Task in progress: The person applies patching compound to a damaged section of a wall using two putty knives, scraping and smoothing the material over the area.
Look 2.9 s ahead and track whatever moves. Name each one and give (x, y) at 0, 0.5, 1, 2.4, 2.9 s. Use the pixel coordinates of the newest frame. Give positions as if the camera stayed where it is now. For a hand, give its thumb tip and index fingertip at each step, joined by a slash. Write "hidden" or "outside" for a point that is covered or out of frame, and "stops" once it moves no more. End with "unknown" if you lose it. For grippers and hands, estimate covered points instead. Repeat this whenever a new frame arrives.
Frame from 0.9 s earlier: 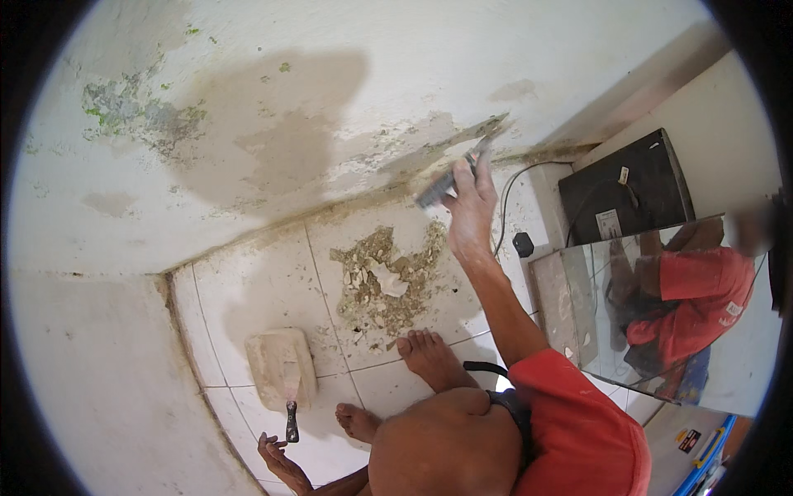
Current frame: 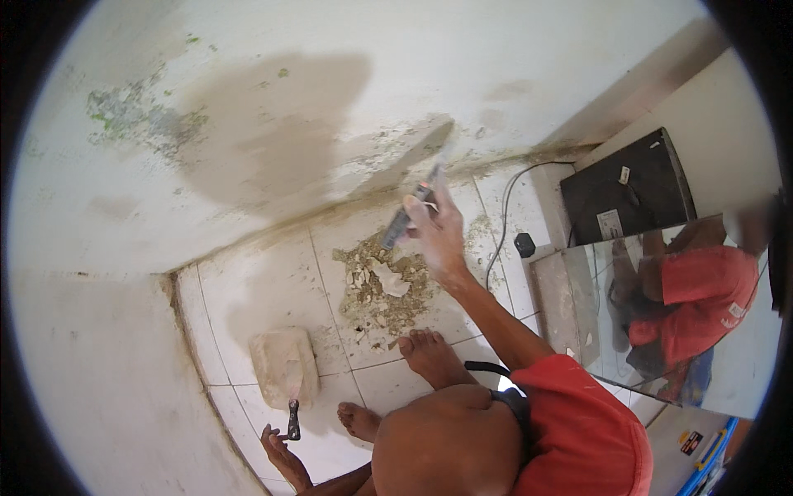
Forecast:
wide putty knife: (419, 198) (398, 258) (329, 326) (306, 307) (306, 354)
left hand: (270, 436)/(268, 427) (295, 416)/(286, 410) (295, 420)/(288, 418) (303, 416)/(296, 413) (295, 426)/(280, 426)
right hand: (411, 195)/(440, 165) (403, 278)/(393, 266) (341, 330)/(346, 332) (313, 309)/(317, 309) (309, 348)/(303, 343)

